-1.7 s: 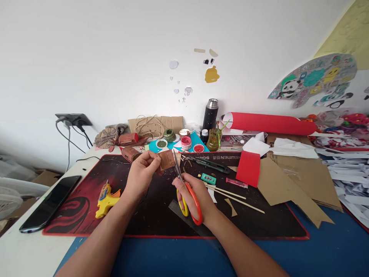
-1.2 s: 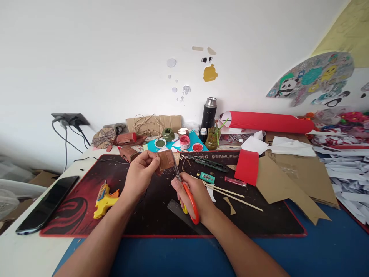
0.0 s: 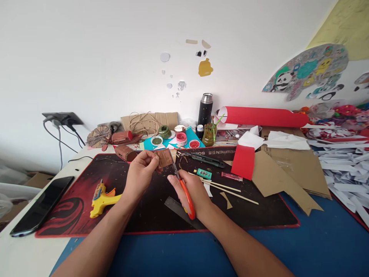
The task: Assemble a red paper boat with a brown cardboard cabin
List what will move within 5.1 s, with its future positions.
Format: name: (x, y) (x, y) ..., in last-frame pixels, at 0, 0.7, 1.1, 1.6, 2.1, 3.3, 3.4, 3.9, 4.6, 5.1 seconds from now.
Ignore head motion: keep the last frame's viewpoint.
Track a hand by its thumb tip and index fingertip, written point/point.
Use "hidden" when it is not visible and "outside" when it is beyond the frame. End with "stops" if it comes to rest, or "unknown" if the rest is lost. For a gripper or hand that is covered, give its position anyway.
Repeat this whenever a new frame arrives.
scissors with orange and yellow handles: (181, 183) (181, 183) (181, 183) (178, 184) (177, 185) (180, 185) (180, 185) (181, 181) (176, 170) (171, 164)
small brown cardboard piece: (165, 158) (165, 159) (165, 159) (163, 159) (165, 160) (166, 161) (166, 161) (164, 158) (161, 148) (156, 140)
left hand: (161, 157)/(156, 161) (161, 157)/(156, 161) (162, 157)/(156, 161) (160, 158)/(155, 160) (161, 159)/(155, 161) (163, 160)/(157, 161) (163, 160)/(157, 161) (160, 157)/(155, 159) (158, 145)/(153, 150) (153, 137)/(149, 143)
right hand: (168, 175)/(181, 187) (169, 175)/(182, 188) (171, 175)/(183, 189) (165, 179)/(176, 190) (160, 184)/(171, 189) (170, 178)/(181, 190) (170, 178)/(181, 190) (172, 174)/(178, 186) (165, 165)/(168, 176) (161, 157)/(164, 170)

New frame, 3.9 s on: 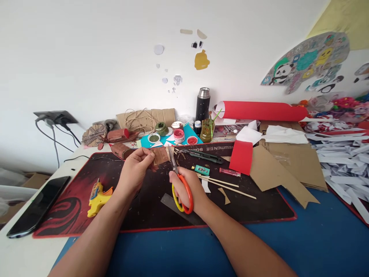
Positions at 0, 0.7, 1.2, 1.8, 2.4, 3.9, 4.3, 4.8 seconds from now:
scissors with orange and yellow handles: (178, 178) (173, 167) (168, 161) (181, 158) (177, 165) (178, 170) (178, 170) (182, 160)
small brown cardboard piece: (160, 155) (157, 145) (151, 138) (163, 142) (156, 148) (160, 150) stops
left hand: (156, 154)/(151, 157) (154, 143)/(149, 147) (148, 135)/(145, 140) (159, 143)/(153, 146) (153, 146)/(148, 151) (157, 149)/(151, 152) stops
right hand: (169, 171)/(175, 183) (161, 163)/(165, 173) (157, 154)/(161, 167) (176, 150)/(168, 163) (178, 153)/(164, 165) (162, 166)/(173, 175) (163, 166)/(176, 176) (169, 156)/(176, 166)

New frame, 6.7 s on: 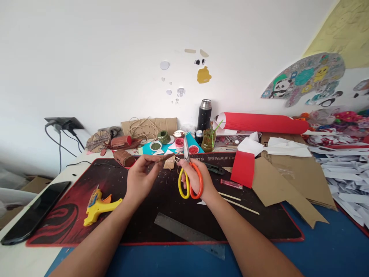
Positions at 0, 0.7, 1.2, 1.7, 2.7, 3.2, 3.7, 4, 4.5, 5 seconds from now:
scissors with orange and yellow handles: (187, 165) (179, 170) (184, 167) (187, 166) (183, 167) (178, 171) (179, 175) (179, 177) stops
small brown cardboard piece: (166, 157) (158, 156) (169, 163) (173, 164) (164, 160) (157, 155) (158, 156) (160, 157) stops
left hand: (162, 162)/(160, 162) (152, 154)/(147, 152) (164, 159)/(159, 158) (168, 162)/(167, 162) (162, 159)/(158, 164) (155, 155)/(151, 159) (157, 158)/(151, 161) (158, 159)/(152, 162) stops
right hand: (177, 159)/(181, 169) (173, 163)/(168, 172) (175, 161)/(178, 170) (178, 163)/(182, 170) (175, 160)/(176, 170) (175, 163)/(167, 172) (168, 171)/(176, 183) (168, 173)/(177, 183) (169, 176)/(177, 183) (168, 177)/(177, 183)

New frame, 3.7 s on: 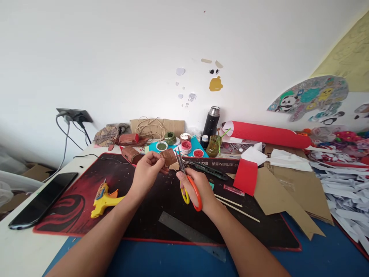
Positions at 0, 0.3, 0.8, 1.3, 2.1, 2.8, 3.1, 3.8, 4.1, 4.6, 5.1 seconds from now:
scissors with orange and yellow handles: (186, 177) (186, 179) (185, 180) (185, 181) (193, 168) (193, 168) (193, 168) (189, 171) stops
small brown cardboard piece: (168, 157) (170, 158) (170, 159) (170, 160) (177, 164) (181, 168) (181, 168) (177, 171) (178, 171) (178, 171) (171, 161)
left hand: (167, 158)/(161, 160) (169, 160)/(162, 162) (169, 160)/(162, 162) (170, 160)/(162, 162) (176, 162)/(169, 165) (180, 166)/(174, 169) (179, 164)/(175, 170) (183, 170)/(175, 174) (179, 165)/(176, 171) (179, 168)/(174, 172) (169, 157)/(164, 162)
right hand: (177, 172)/(182, 184) (176, 173)/(183, 184) (176, 177)/(183, 184) (174, 178)/(182, 184) (186, 162)/(185, 172) (185, 166)/(190, 175) (185, 166)/(188, 174) (181, 171)/(186, 178) (183, 170)/(187, 177) (182, 169)/(187, 178) (187, 160)/(180, 173)

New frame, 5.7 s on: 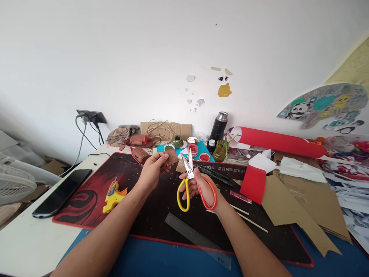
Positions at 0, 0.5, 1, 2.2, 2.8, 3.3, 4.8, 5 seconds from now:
small brown cardboard piece: (171, 157) (173, 158) (175, 158) (177, 160) stops
left hand: (171, 154)/(166, 160) (172, 154)/(166, 160) (175, 156)/(169, 161) (177, 157)/(172, 163) (178, 158)/(174, 163) stops
right hand: (194, 165)/(180, 178) (180, 178)/(183, 189) (179, 179)/(183, 191) (178, 180)/(185, 191) (179, 180)/(188, 191) (181, 179)/(187, 191) stops

